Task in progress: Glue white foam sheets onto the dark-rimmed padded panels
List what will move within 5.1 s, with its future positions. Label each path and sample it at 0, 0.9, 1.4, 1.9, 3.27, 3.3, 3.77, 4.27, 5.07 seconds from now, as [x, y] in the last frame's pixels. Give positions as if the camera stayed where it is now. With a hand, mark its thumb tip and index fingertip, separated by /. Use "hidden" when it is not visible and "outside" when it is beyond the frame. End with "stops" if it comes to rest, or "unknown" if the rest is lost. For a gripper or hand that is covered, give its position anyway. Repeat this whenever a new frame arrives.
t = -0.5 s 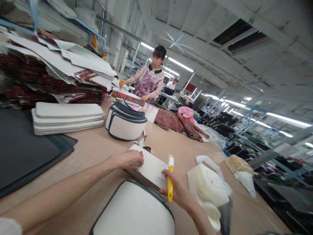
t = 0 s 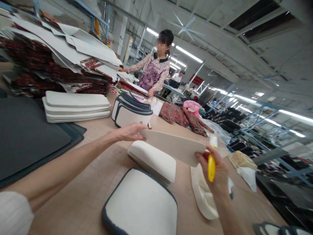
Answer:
yellow-handled glue brush: [212, 161] outside outside outside outside outside [176, 231] [171, 226] [163, 219]
white foam sheet: [174, 146] [148, 227] [137, 221] [140, 218] [138, 206] [138, 206] [138, 206] [136, 203] [134, 198]
left hand: [146, 140]/[146, 137] [119, 193]/[120, 188] [115, 184]/[114, 182] [116, 183]/[122, 177] outside outside outside/[155, 219] [113, 194]/[129, 179] outside/[156, 211]
right hand: [197, 155]/[201, 148] outside/[192, 221] unknown

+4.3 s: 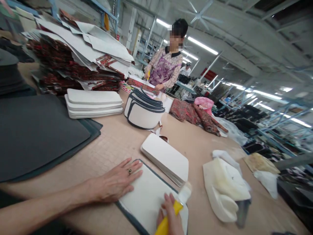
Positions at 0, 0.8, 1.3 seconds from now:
yellow-handled glue brush: [185, 222] [177, 214] [182, 211]
white foam sheet: [152, 197] [149, 192] [152, 203]
left hand: [130, 187]/[143, 174] [154, 234]/[172, 207] [154, 194]/[160, 177]

